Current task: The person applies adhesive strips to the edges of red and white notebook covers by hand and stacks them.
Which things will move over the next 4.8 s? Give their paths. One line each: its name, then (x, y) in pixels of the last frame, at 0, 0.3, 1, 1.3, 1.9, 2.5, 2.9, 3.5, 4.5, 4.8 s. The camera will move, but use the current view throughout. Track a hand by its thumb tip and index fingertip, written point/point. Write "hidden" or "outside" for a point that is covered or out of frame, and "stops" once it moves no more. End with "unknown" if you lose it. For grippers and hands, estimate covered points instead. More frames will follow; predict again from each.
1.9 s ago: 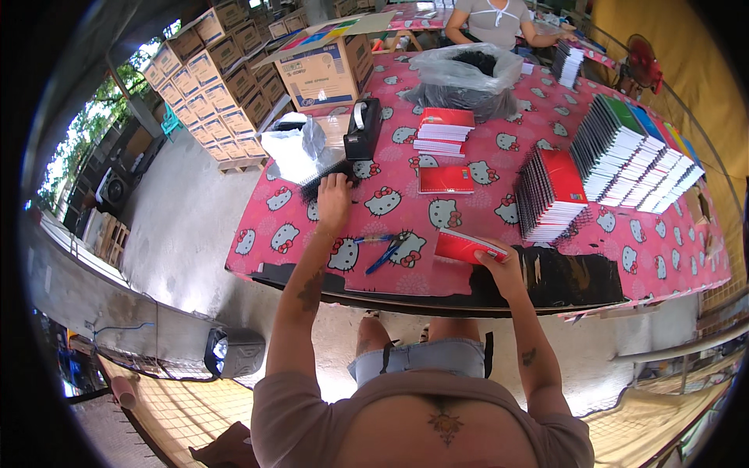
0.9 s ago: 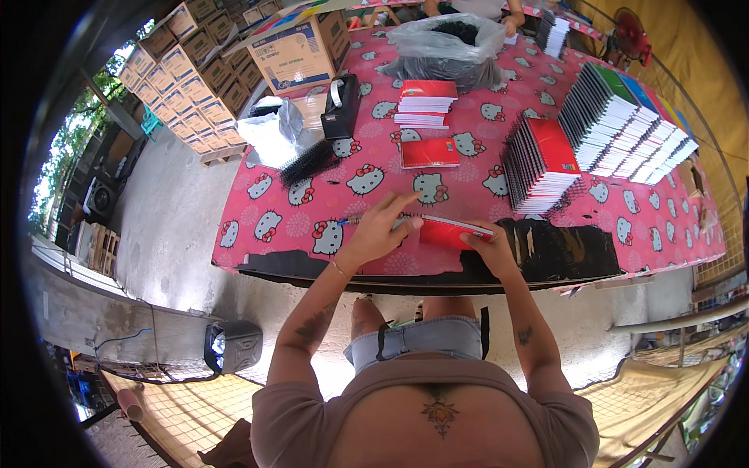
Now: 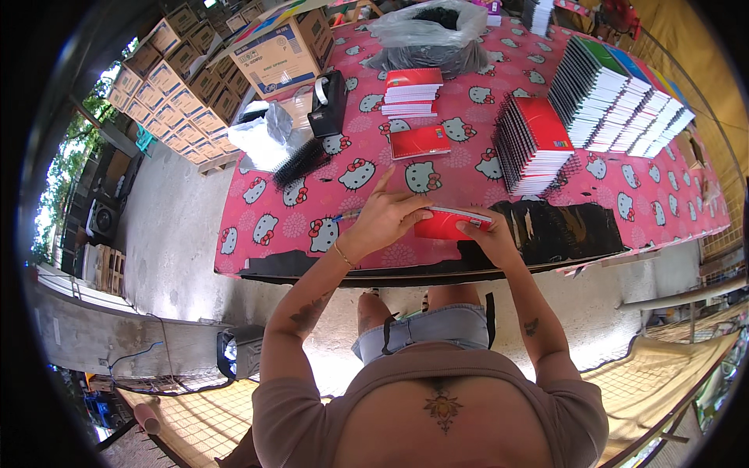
black spiral coil: (404, 206) (409, 206) (410, 212) (417, 209) (418, 213) (424, 206) (435, 214) (441, 212) (454, 215) (457, 216)
left hand: (428, 217)/(430, 204) (429, 214)/(429, 202) (425, 227)/(422, 212) (442, 251)/(426, 206) (414, 216)/(414, 205) (446, 245)/(423, 198) (450, 228)/(426, 180) (471, 261)/(457, 214) (459, 228)/(459, 210) (458, 226)/(459, 217)
right hand: (459, 224)/(455, 213) (459, 225)/(456, 214) (455, 227)/(450, 217) (451, 227)/(448, 216) (446, 232)/(441, 220) (447, 229)/(443, 219) (443, 232)/(440, 221) (453, 231)/(451, 224) (448, 235)/(447, 221) (472, 232)/(470, 217)

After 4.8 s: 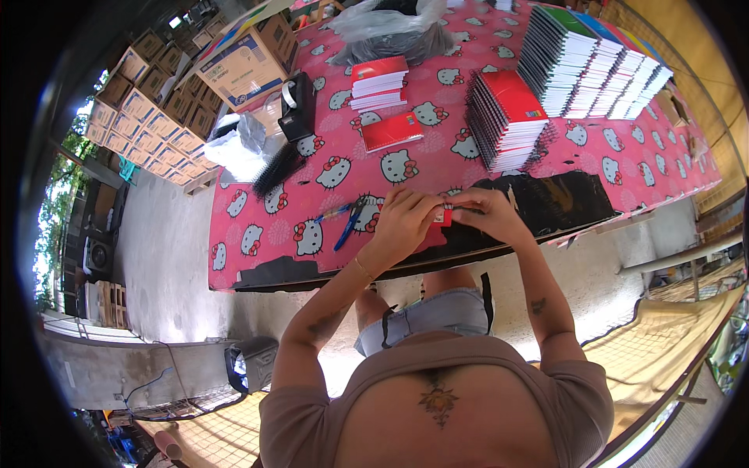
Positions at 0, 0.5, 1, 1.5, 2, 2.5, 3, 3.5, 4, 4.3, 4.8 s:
red notebook: (431, 219) (436, 217) (501, 99) (511, 94) stops
red notebook: (392, 131) (392, 131) (392, 131) (392, 130) (447, 200) (435, 201) (428, 203) (428, 203) (428, 207) (428, 211) (438, 205)
black spiral coil: (435, 201) (441, 199) (532, 99) hidden hidden hidden hidden hidden hidden hidden hidden
black spiral coil: hidden hidden hidden hidden hidden hidden (277, 181) (373, 210) (373, 203) (377, 203) (378, 194)
left hand: (437, 211)/(437, 202) (428, 214)/(434, 203) (453, 111)/(458, 92) (389, 148)/(390, 136) (419, 188)/(423, 175) (295, 170)/(291, 168) (291, 183)/(288, 175) (382, 208)/(382, 198) (384, 203)/(382, 191) (391, 210)/(390, 191) (422, 229)/(399, 190)
right hand: (452, 215)/(449, 200) (450, 207)/(453, 199) (516, 102)/(522, 77) (521, 90)/(521, 77) (446, 205)/(451, 179) (442, 203)/(443, 192) (435, 208)/(433, 196) stops

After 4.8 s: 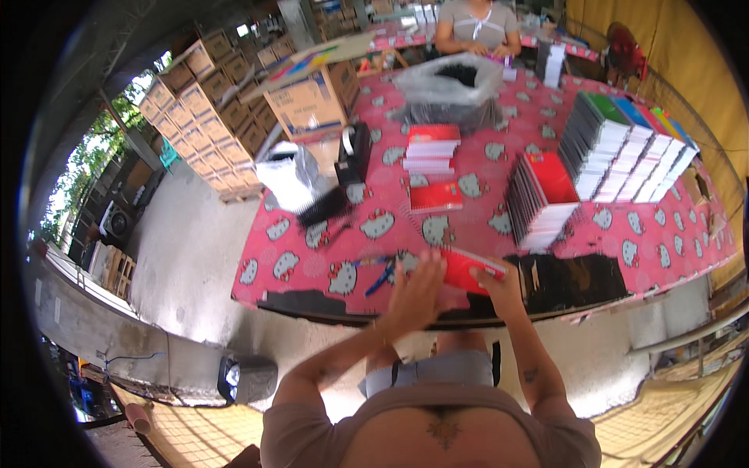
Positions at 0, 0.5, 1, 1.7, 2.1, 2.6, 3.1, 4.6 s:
red notebook: (470, 271) (476, 278) (460, 284) (460, 283) (466, 282) (469, 283) (470, 283) (480, 260)
black spiral coil: (419, 252) (420, 249) (431, 268) (434, 269) (442, 271) (445, 273) (444, 273) (477, 247)
left hand: (452, 290)/(439, 252) (463, 291)/(449, 250) (443, 279)/(441, 272) (442, 278)/(444, 271) (451, 281)/(456, 270) (457, 282)/(457, 273) (456, 285)/(456, 275) (490, 301)/(483, 253)
right hand: (470, 273)/(470, 265) (468, 278)/(466, 269) (470, 285)/(468, 275) (465, 287)/(463, 276) (467, 287)/(464, 276) (467, 288)/(463, 277) (466, 289)/(464, 277) (480, 271)/(486, 249)

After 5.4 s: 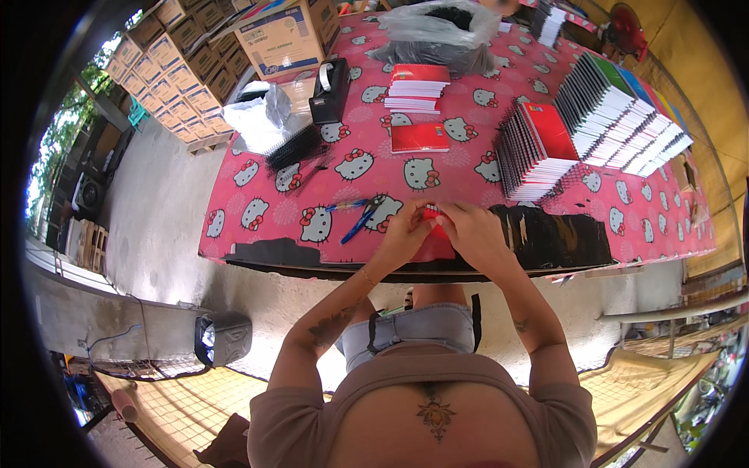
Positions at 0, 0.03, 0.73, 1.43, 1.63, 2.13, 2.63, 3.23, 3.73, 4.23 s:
red notebook: (438, 225) (436, 229) (439, 235) (522, 165) (589, 114) (579, 112) (561, 132) (550, 129) stops
blue-handled pliers: (360, 213) (360, 213) (416, 239) (361, 205) (359, 205) (352, 205) stops
black spiral coil: (435, 208) (434, 208) (446, 208) (534, 149) (565, 101) hidden hidden hidden hidden hidden
left hand: (434, 223)/(433, 201) (434, 223)/(433, 201) (403, 230)/(417, 232) (366, 209)/(364, 188) (423, 147)/(425, 125) (544, 140)/(547, 128) (536, 124)/(527, 122) (494, 111)/(502, 121) (494, 123)/(506, 133) (421, 147)/(418, 143)
right hand: (442, 219)/(442, 203) (442, 218)/(441, 202) (444, 213)/(444, 205) (525, 163)/(533, 147) (562, 120)/(561, 93) (562, 119)/(573, 94) (563, 119)/(559, 117) (569, 122)/(539, 130) (576, 136)/(547, 138) (582, 216)/(579, 203)

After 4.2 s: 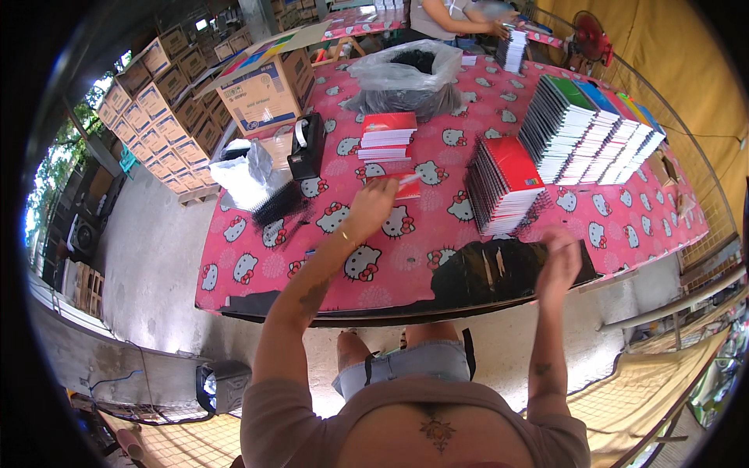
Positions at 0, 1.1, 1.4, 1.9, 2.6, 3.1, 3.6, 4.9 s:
red notebook: (398, 187) (428, 258) (427, 261) (425, 259) (426, 262) (422, 264) (425, 266) (425, 271)
black spiral coil: hidden (315, 217) (364, 245) (370, 258) (371, 229) (377, 240) (389, 250) (406, 250)
left hand: (395, 195)/(391, 191) (328, 229)/(326, 217) (375, 246)/(374, 237) (378, 254)/(378, 249) (404, 284)/(396, 261) (393, 256)/(403, 244) (401, 261)/(398, 251) (420, 257)/(393, 212)
right hand: (554, 241)/(551, 229) (440, 264)/(438, 252) (437, 268)/(433, 256) (434, 266)/(430, 253) (431, 265)/(428, 252) (432, 267)/(427, 254) (434, 271)/(427, 258) (425, 269)/(422, 256)

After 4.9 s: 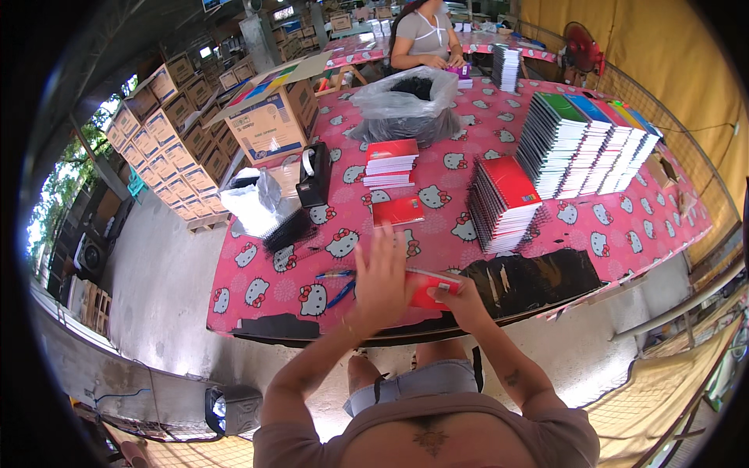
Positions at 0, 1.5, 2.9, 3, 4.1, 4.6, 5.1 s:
red notebook: (431, 290) (423, 297) (421, 291) (420, 292) (513, 180) stops
red notebook: (398, 212) (398, 212) (398, 212) (398, 212) (398, 212) (417, 224) (433, 312)
blue-handled pliers: (341, 283) (341, 283) (345, 278) (364, 292) hidden (363, 270) (363, 270)
black spiral coil: (412, 270) (417, 276) (420, 262) (420, 264) (535, 175) hidden hidden
left hand: (425, 277)/(398, 234) (418, 288)/(420, 273) (353, 283)/(348, 267) (369, 289)/(371, 281) (386, 242)/(382, 222) (418, 241)/(412, 215) (428, 326)/(431, 302)
right hand: (431, 288)/(428, 276) (431, 292)/(424, 272) (418, 271)/(416, 261) (417, 272)/(416, 262) (527, 162)/(529, 154) (528, 161)/(535, 152) (437, 327)/(434, 299)

